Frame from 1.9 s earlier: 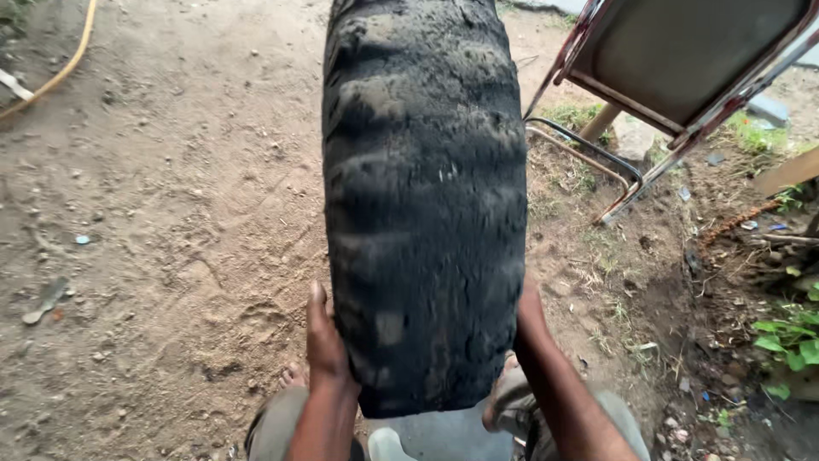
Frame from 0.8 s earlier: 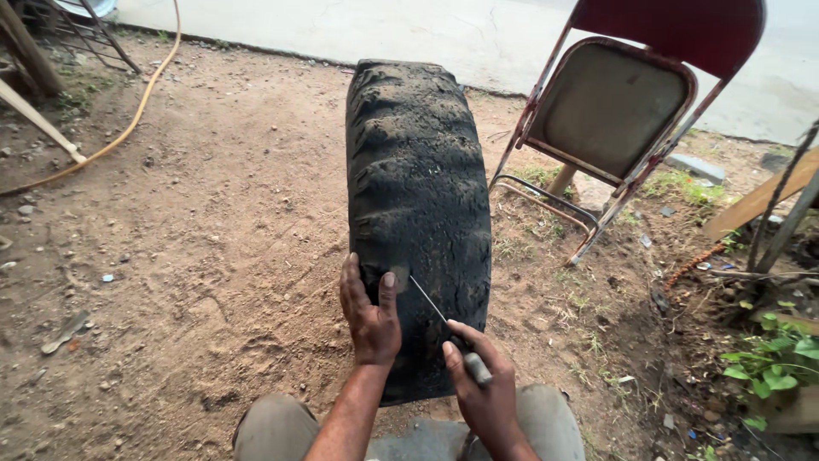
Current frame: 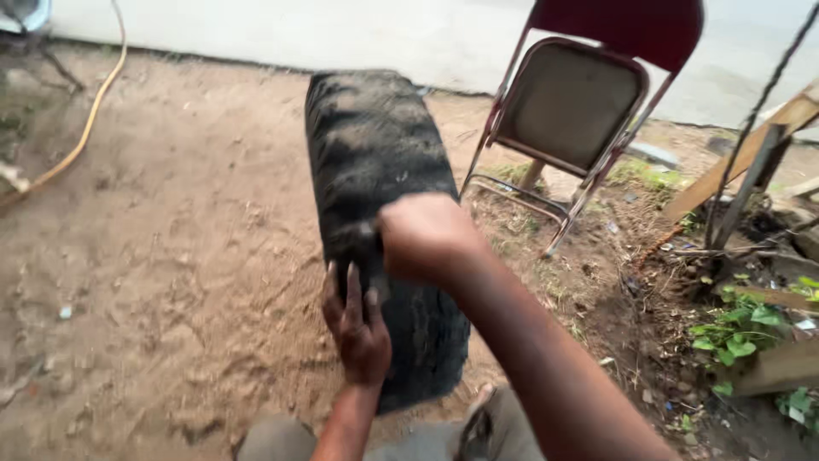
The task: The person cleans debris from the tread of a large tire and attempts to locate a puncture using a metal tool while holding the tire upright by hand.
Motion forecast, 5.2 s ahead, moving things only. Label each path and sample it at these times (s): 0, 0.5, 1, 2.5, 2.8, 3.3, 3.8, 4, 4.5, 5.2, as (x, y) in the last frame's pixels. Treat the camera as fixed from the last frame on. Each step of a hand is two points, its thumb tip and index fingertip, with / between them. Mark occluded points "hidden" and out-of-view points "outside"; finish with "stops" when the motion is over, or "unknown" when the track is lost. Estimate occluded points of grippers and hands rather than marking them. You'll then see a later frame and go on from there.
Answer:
large worn black tire: (384, 205) (397, 220) (391, 211) (396, 228) (390, 205) stops
metal awl with dark handle: (374, 233) (425, 296) (411, 306) (444, 326) (438, 314) (440, 329) (455, 311) (426, 317) (423, 318) (416, 352)
left hand: (375, 283)/(357, 256) (367, 272)/(354, 243) (355, 260)/(338, 236) (385, 245)/(350, 211) (377, 211)/(336, 178) (354, 200)/(313, 179) (355, 198)/(315, 172) (354, 202)/(314, 175) (354, 200)/(311, 179) (358, 206)/(313, 190)
right hand: (400, 245)/(403, 240) (423, 309)/(428, 298) (404, 312)/(411, 287) (440, 343)/(453, 296) (434, 336)/(445, 291) (433, 347)/(448, 304) (443, 326)/(451, 294) (415, 329)/(437, 293) (409, 333)/(436, 296) (398, 366)/(422, 339)

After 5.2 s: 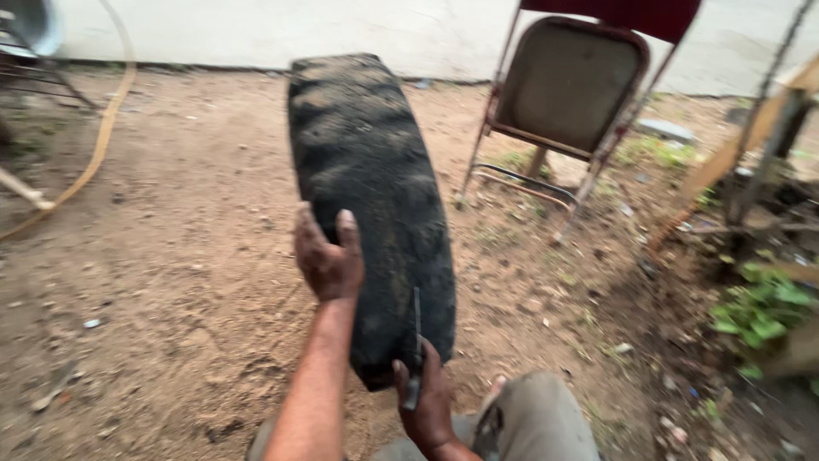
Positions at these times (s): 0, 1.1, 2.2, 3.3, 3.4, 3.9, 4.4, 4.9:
metal awl with dark handle: (417, 351) (398, 326) (364, 278) (369, 245) (378, 239) (394, 230) (395, 222) (360, 262)
left hand: (347, 214)/(304, 203) (359, 233)/(315, 218) (373, 284)/(363, 286) (384, 253)/(359, 235) (391, 246)/(369, 228) (409, 237)/(380, 202) (411, 227)/(377, 174) (377, 259)/(340, 265)
right hand: (400, 366)/(422, 338) (372, 345)/(386, 331) (459, 235)/(455, 233) (466, 249)/(460, 239) (468, 251)/(461, 241) (468, 254)/(461, 246) (470, 249)/(462, 246) (459, 246)/(453, 242)

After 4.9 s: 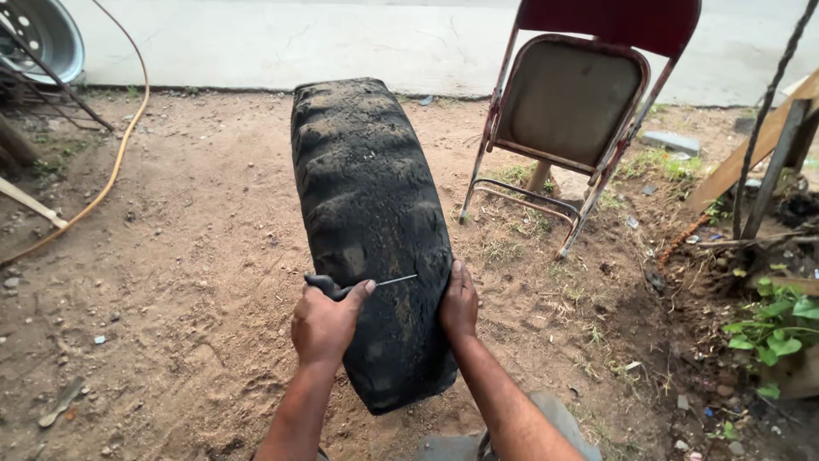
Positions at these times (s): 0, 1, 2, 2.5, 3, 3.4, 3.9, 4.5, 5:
metal awl with dark handle: (356, 288) (372, 246) (372, 289) (347, 278) (386, 233) (402, 224) (385, 247) (360, 295) (381, 254)
left hand: (373, 285)/(336, 292) (384, 249)/(337, 226) (382, 292)/(344, 293) (364, 276)/(317, 275) (398, 240)/(356, 196) (409, 235)/(392, 179) (398, 251)/(351, 228) (377, 297)/(330, 313) (398, 263)/(360, 226)

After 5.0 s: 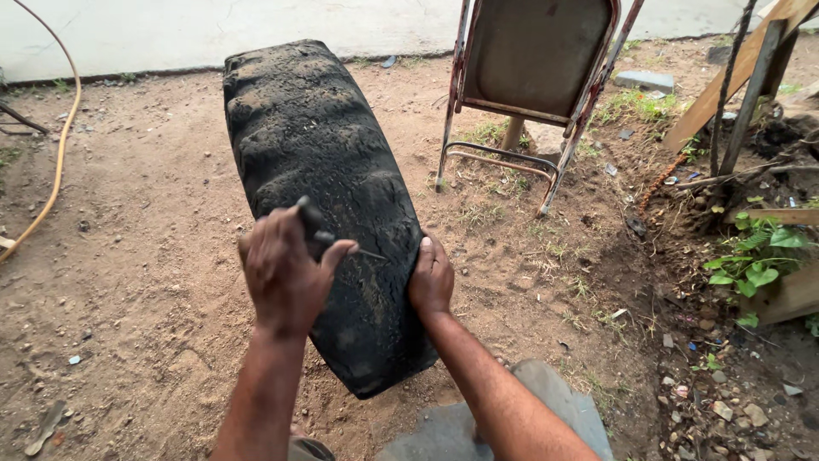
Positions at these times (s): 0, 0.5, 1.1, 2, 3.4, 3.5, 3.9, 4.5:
large worn black tire: (334, 211) (332, 208) (332, 209) (340, 208) (363, 214) (372, 210) (338, 215) (336, 219)
metal awl with dark handle: (333, 242) (326, 271) (351, 321) (401, 336) (354, 301) (361, 300) (323, 304) (349, 320)
left hand: (353, 249)/(305, 214) (344, 270)/(285, 279) (359, 334)/(338, 334) (410, 356)/(392, 328) (358, 310)/(361, 313) (365, 305)/(362, 303) (337, 319)/(321, 305) (355, 324)/(354, 318)
right hand: (429, 240)/(424, 229) (428, 237)/(426, 229) (429, 237)/(425, 228) (432, 242)/(427, 232) (459, 243)/(458, 240) (445, 233)/(446, 232) (405, 281)/(421, 255) (406, 295)/(423, 273)

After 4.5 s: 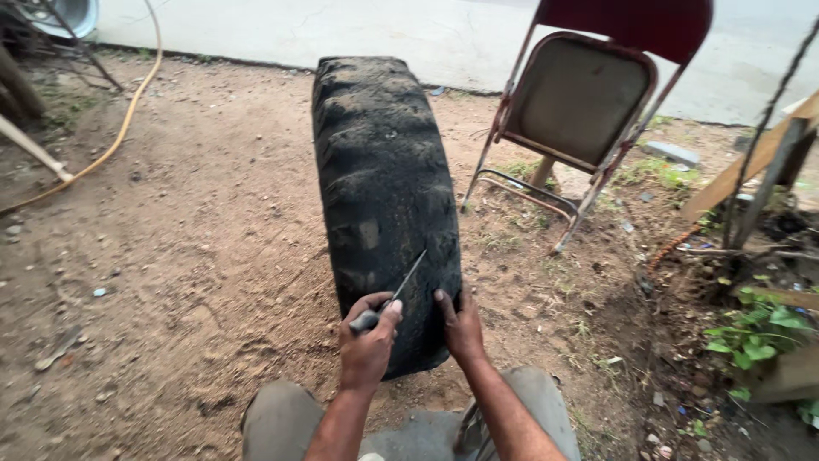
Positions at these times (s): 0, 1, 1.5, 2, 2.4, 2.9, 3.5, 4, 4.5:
large worn black tire: (388, 209) (395, 202) (387, 201) (386, 203) (382, 201) (393, 209) (405, 218) (393, 208) (385, 206)
metal awl with dark handle: (392, 300) (379, 249) (389, 276) (399, 292) (403, 294) (397, 297) (454, 330) (437, 323) (464, 318)
left hand: (397, 304)/(395, 299) (391, 253)/(387, 254) (399, 272)/(397, 279) (407, 293)/(402, 298) (413, 296)/(405, 302) (414, 308)/(405, 290) (394, 256)/(365, 225) (395, 209)/(348, 176) (382, 193)/(336, 161)
right hand: (441, 290)/(457, 275) (440, 297)/(463, 277) (431, 291)/(468, 268) (428, 292)/(467, 268) (428, 291)/(466, 266) (440, 320)/(458, 286) (442, 351)/(460, 315) (429, 336)/(436, 309) (456, 331)/(465, 304)

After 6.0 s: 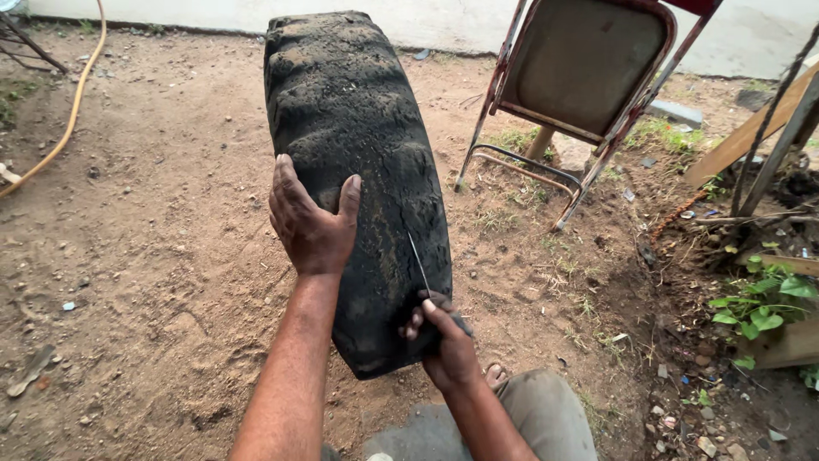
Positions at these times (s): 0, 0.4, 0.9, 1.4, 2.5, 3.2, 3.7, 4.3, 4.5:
metal awl with dark handle: (430, 297) (445, 245) (411, 300) (411, 300) (401, 297) (407, 297) (403, 303) (410, 293) (401, 302)
left hand: (357, 181)/(283, 158) (350, 183)/(283, 161) (350, 183)/(285, 163) (350, 187)/(284, 169) (347, 186)/(291, 170) (345, 183)/(288, 167) (346, 184)/(291, 168) stops
right hand: (429, 306)/(422, 295) (444, 233)/(433, 223) (412, 345)/(424, 291) (410, 349)/(417, 287) (383, 338)/(421, 269) (390, 329)/(426, 279) (387, 338)/(411, 327) (404, 336)/(417, 293) (389, 344)/(406, 293)

